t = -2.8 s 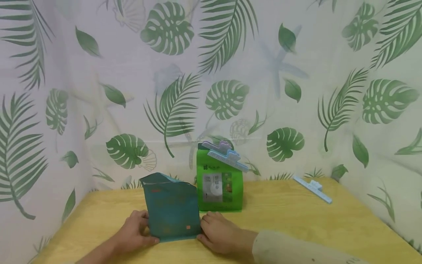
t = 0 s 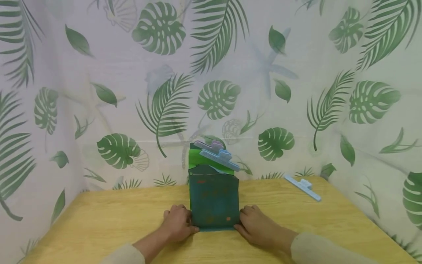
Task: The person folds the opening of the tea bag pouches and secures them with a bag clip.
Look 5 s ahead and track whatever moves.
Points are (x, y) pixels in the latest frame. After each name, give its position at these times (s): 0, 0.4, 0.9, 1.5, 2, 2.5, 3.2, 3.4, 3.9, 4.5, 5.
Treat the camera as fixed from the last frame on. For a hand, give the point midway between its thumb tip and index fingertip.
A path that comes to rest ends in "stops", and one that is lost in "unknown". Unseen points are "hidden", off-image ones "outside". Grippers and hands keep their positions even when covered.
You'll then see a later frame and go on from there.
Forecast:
light blue bag clip: (303, 186) (303, 186) (303, 186) (303, 186) (303, 186) (303, 186) (301, 185) (301, 186) (291, 195) (280, 212) (277, 216)
left hand: (204, 219) (201, 214) (204, 172) (222, 167) stops
right hand: (241, 217) (243, 212) (243, 179) (234, 178) (242, 175) (288, 168) (311, 190) (311, 191) (306, 197) (299, 205) (278, 204)

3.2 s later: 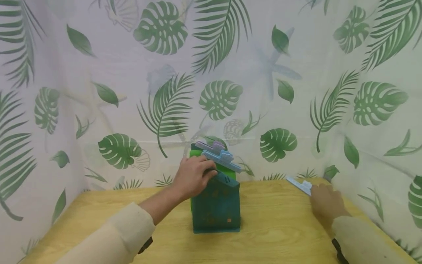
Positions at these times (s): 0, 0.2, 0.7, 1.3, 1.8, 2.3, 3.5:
light blue bag clip: (304, 188) (304, 188) (293, 198) (282, 214) (278, 219) (276, 213) (232, 175)
right hand: (313, 192) (313, 193) (308, 199) (301, 207) (280, 206) (274, 199) (243, 167)

